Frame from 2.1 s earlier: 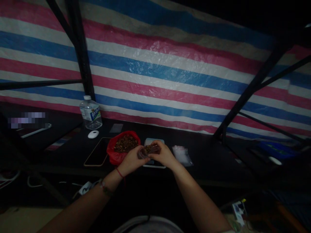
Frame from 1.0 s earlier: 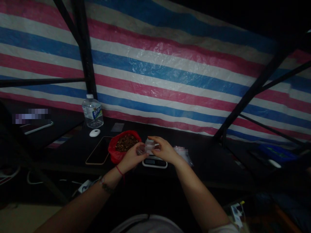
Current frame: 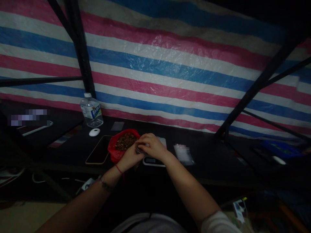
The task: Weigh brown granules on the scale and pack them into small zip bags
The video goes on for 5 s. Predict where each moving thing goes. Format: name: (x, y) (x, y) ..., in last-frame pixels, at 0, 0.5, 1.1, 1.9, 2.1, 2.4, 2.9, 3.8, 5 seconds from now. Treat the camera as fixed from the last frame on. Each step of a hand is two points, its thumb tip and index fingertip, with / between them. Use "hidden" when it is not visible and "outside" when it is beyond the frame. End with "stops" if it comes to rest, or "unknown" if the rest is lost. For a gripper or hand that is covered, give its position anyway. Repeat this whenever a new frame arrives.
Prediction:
small clear zip bag: (139, 150) (143, 151) (154, 162) (156, 154) (155, 154) (155, 153) (156, 159) (155, 158) (155, 167)
left hand: (145, 153)/(146, 145) (147, 156)/(148, 147) (155, 169)/(158, 160) (156, 162)/(156, 153) (156, 160)/(155, 152) (155, 158)/(155, 153) (156, 164)/(155, 155) (150, 154)/(149, 155) (152, 160)/(152, 161)
right hand: (139, 146)/(134, 144) (141, 147)/(139, 147) (158, 157)/(157, 157) (156, 162)/(155, 153) (156, 162)/(154, 156) (156, 163)/(155, 150) (160, 153)/(159, 155) (161, 152)/(161, 153) (155, 159)/(156, 161)

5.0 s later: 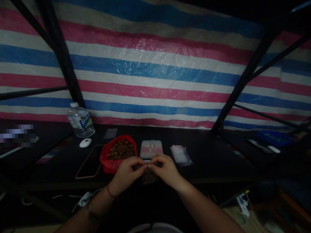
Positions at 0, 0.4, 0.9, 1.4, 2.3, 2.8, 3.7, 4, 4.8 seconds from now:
small clear measuring cup: (152, 146) (152, 146) (152, 146) (153, 145) (121, 147) (121, 145) (122, 145) (136, 143) (151, 146)
small clear zip bag: (150, 173) (147, 165) (168, 137) (168, 140) stops
left hand: (146, 166)/(146, 168) (141, 158)/(141, 160) (114, 147)/(120, 144) (117, 150)/(120, 147) (119, 151)/(121, 147) (118, 146)/(123, 142) (116, 146)/(122, 142) (115, 147)/(122, 142) (134, 158)/(132, 161)
right hand: (148, 166)/(150, 167) (150, 163)/(149, 160) (169, 135)/(170, 135) (153, 146)/(151, 139) (126, 150)/(124, 149) (122, 151)/(120, 149) (123, 152)/(122, 145) (138, 147)/(137, 141) (181, 151)/(181, 146)

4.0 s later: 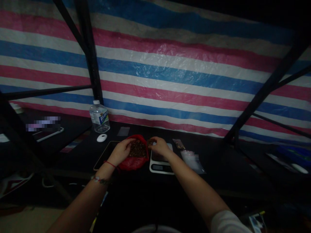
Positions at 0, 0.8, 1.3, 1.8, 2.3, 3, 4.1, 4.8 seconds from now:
small clear measuring cup: (152, 144) (166, 148) stops
small clear zip bag: hidden (190, 160) (189, 159) (172, 158) (160, 171) (164, 175) (159, 164) (147, 157)
left hand: (130, 145)/(136, 140) (147, 158)/(144, 160) (148, 159)/(145, 163) (156, 161)/(156, 155) (160, 167)/(159, 170) (166, 179)/(167, 181) (153, 158)/(152, 147) (153, 163)/(151, 150)
right hand: (150, 147)/(149, 141) (191, 156)/(192, 151) (199, 158)/(197, 153) (185, 155)/(184, 148) (168, 171)/(165, 175) (167, 182)/(164, 187) (164, 173)/(161, 161) (163, 150)/(162, 143)

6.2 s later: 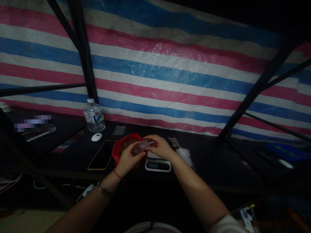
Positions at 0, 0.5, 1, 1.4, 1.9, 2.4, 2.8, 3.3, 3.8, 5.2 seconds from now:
small clear measuring cup: (144, 145) (142, 144) (135, 148) (132, 148) (132, 145) (135, 144) (135, 144) (136, 144) (137, 143) (161, 149)
small clear zip bag: (138, 150) (120, 141) (122, 149) (123, 147) (124, 145) (123, 143) (124, 145) (123, 146) (122, 142) (153, 172)
left hand: (145, 152)/(142, 143) (125, 143)/(124, 136) (125, 153)/(126, 149) (126, 150)/(129, 145) (129, 148)/(131, 140) (129, 145)/(128, 137) (128, 148)/(126, 140) (128, 148)/(125, 150) (130, 143)/(125, 141) (161, 183)/(161, 171)
right hand: (146, 148)/(143, 139) (142, 147)/(140, 144) (136, 151)/(134, 151) (131, 153)/(128, 150) (130, 152)/(129, 146) (133, 151)/(133, 143) (134, 150)/(132, 142) (136, 150)/(134, 139) (136, 148)/(134, 135) (160, 179)/(155, 182)

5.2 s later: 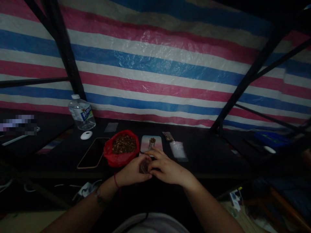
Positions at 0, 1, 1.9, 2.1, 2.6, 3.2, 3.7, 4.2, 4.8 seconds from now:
small clear measuring cup: (152, 143) (153, 142) (144, 151) (141, 153) (143, 148) (153, 141) stops
small clear zip bag: (144, 166) (128, 155) (137, 155) (136, 156) (134, 154) (132, 151) (132, 173) (146, 161) (147, 157)
left hand: (152, 176)/(152, 165) (130, 144)/(132, 138) (145, 160)/(144, 147) (145, 160)/(144, 148) (143, 157)/(141, 145) (140, 153)/(138, 141) (138, 164)/(147, 151) (145, 155)/(149, 155) (149, 163)/(149, 153)
right hand: (151, 173)/(146, 176) (153, 146)/(155, 138) (144, 157)/(142, 151) (143, 157)/(137, 150) (146, 152)/(141, 139) (151, 144)/(150, 136) (144, 169)/(140, 166) (151, 157)/(151, 154) (149, 161)/(150, 150)

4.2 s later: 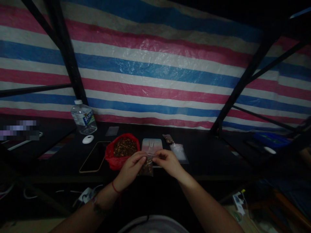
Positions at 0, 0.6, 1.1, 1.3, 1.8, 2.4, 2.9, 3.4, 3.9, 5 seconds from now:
small clear zip bag: (147, 164) (148, 159) (147, 161) (149, 160) (152, 161) (151, 164) (149, 167) (152, 160) (168, 139) (167, 140)
left hand: (147, 158)/(150, 157) (150, 165)/(150, 156) (149, 160)/(150, 153) (149, 162)/(149, 158) (145, 156)/(144, 157) (146, 158)/(146, 160) (147, 162)/(148, 164) (144, 157)/(145, 158) (124, 149)/(125, 148) (130, 151)/(132, 148)
right hand: (152, 160)/(152, 156) (150, 164)/(151, 153) (149, 162)/(149, 160) (151, 159)/(151, 154) (154, 155)/(156, 156) (151, 158)/(151, 158) (149, 161)/(149, 162) (155, 153)/(153, 156) (171, 131)/(171, 131) (174, 149)/(176, 146)

